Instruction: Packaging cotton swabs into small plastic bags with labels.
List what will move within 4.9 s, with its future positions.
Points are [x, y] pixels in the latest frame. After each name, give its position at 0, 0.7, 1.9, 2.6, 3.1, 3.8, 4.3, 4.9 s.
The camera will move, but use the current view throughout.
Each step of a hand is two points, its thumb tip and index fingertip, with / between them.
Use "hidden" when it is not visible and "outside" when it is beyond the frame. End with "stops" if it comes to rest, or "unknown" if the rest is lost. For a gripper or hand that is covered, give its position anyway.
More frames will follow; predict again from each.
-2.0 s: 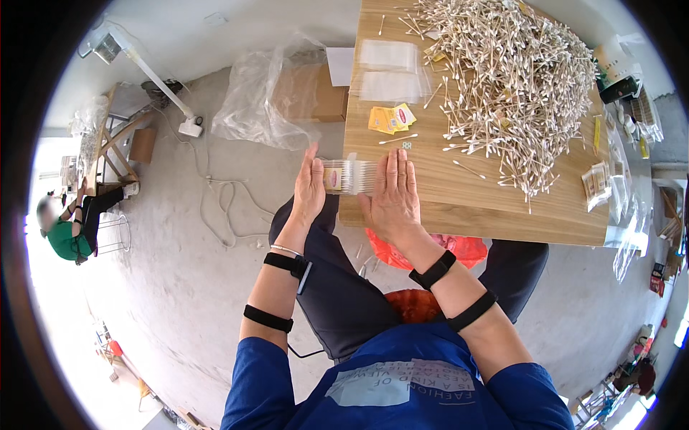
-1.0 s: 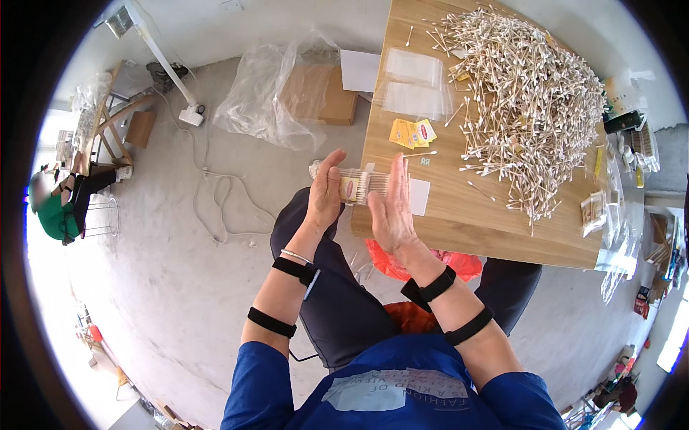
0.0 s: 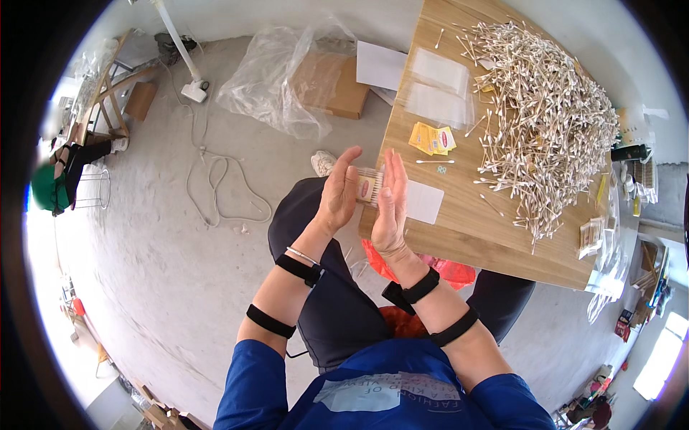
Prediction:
small clear plastic bag with label: [366, 187] [351, 180] [350, 177] [351, 179] [349, 178] [350, 178] [350, 173] [354, 178]
bunch of cotton swabs: [370, 188] [359, 183] [352, 177] [354, 180] [351, 179] [350, 178] [350, 173] [354, 178]
left hand: [351, 166]/[356, 151] [347, 186]/[343, 189] [368, 169]/[371, 172] [364, 188]/[366, 195] [368, 176]/[371, 178] [365, 174]/[365, 175] [367, 167]/[367, 169] [353, 180]/[345, 174]
right hand: [385, 193]/[398, 161] [376, 183]/[376, 156] [370, 178]/[369, 160] [367, 178]/[364, 161] [367, 178]/[364, 160] [366, 177]/[369, 158] [369, 175]/[376, 153] [363, 176]/[377, 152]

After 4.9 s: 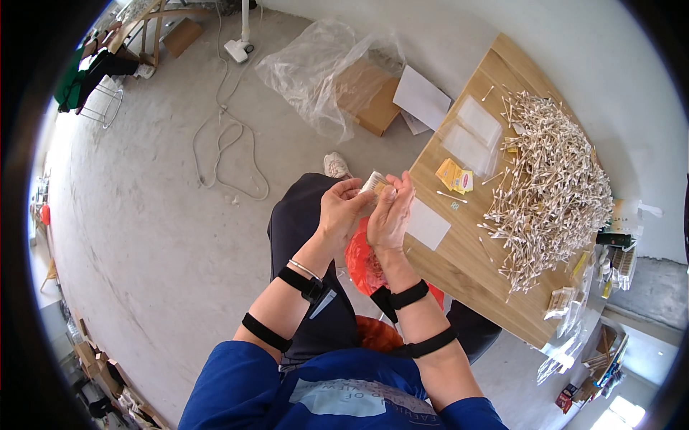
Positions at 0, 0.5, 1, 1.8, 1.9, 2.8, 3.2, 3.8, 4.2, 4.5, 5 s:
small clear plastic bag with label: [376, 187] [375, 188] [384, 185] [384, 196] [384, 196] [354, 171] [382, 213] [459, 289] [468, 305] [470, 312] [457, 281]
bunch of cotton swabs: [376, 187] [375, 188] [379, 191] [385, 196] [385, 196] [356, 171] [383, 213] [459, 288] [471, 304] [472, 310] [458, 281]
left hand: [374, 188]/[366, 181] [380, 188]/[374, 182] [382, 178]/[377, 184] [384, 178]/[374, 180] [381, 177]/[372, 179] [357, 152]/[346, 153] [381, 185]/[373, 187] [466, 243]/[460, 252] [485, 269]/[478, 270] [491, 281]/[482, 279] [468, 243]/[455, 253]
right hand: [388, 187]/[405, 171] [390, 189]/[404, 173] [387, 188]/[404, 174] [396, 203]/[418, 186] [393, 203]/[416, 185] [397, 204]/[412, 186] [443, 197]/[406, 166] [510, 288]/[480, 245] [520, 304]/[493, 262] [519, 312]/[498, 268] [535, 304]/[513, 266]

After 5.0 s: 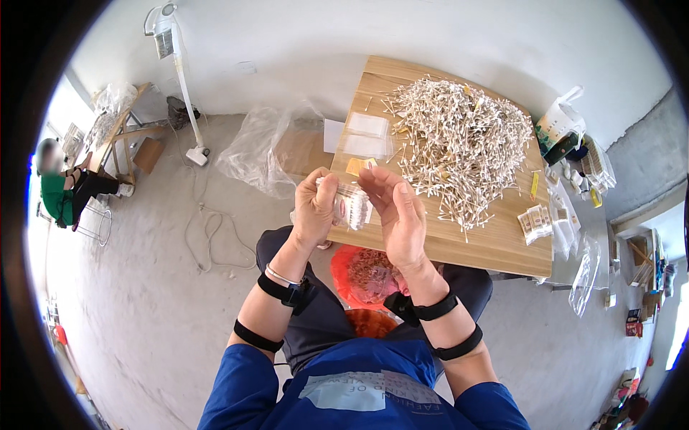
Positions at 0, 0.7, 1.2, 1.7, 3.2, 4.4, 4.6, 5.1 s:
small clear plastic bag with label: [350, 205] [340, 215] [341, 218] [342, 223] [354, 204] [391, 227] stops
bunch of cotton swabs: [351, 205] [338, 215] [339, 218] [341, 223] [352, 205] hidden hidden hidden
left hand: [332, 173]/[338, 189] [319, 178]/[339, 194] [322, 183]/[334, 196] [325, 186]/[336, 201] [322, 182]/[333, 194] [391, 230]/[389, 219] stops
right hand: [404, 182]/[372, 170] [358, 211]/[350, 212] [361, 213]/[357, 215] [359, 220]/[355, 223] [369, 213]/[375, 211] [401, 226]/[399, 220] [399, 231]/[398, 221] [401, 229]/[402, 226]

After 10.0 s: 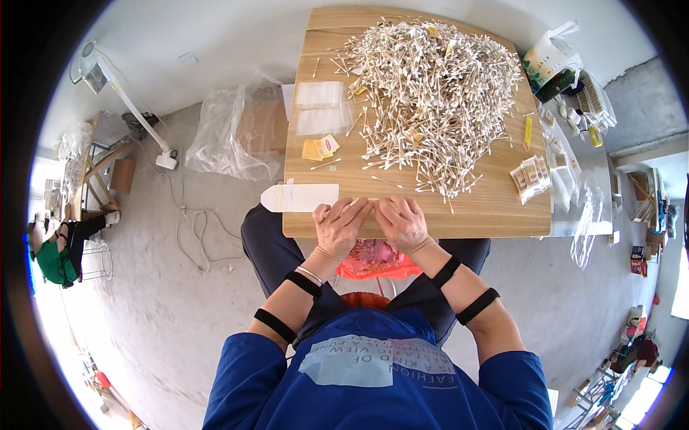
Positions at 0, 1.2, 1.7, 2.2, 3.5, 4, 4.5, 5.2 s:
small clear plastic bag with label: [372, 207] [358, 206] [358, 201] stops
left hand: [359, 218]/[369, 204] [347, 216]/[355, 202] [359, 205]/[358, 193] [356, 208]/[351, 196] [356, 208]/[355, 198] [354, 212]/[356, 194] [353, 209]/[354, 194] [353, 208]/[350, 194]
right hand: [382, 220]/[381, 209] [370, 217]/[366, 207] [370, 204]/[367, 195] [369, 203]/[369, 197] [364, 210]/[359, 195] stops

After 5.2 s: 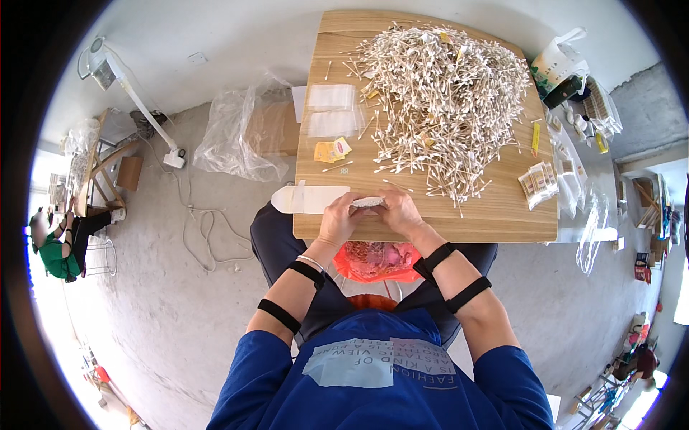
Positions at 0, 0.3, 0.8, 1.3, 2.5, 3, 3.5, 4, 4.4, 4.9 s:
left hand: [364, 210]/[361, 196] [364, 209]/[363, 194] [368, 207]/[364, 191] [372, 206]/[368, 192] [368, 207]/[366, 199] [366, 198]/[369, 197] [378, 210]/[372, 195] [375, 204]/[372, 198] stops

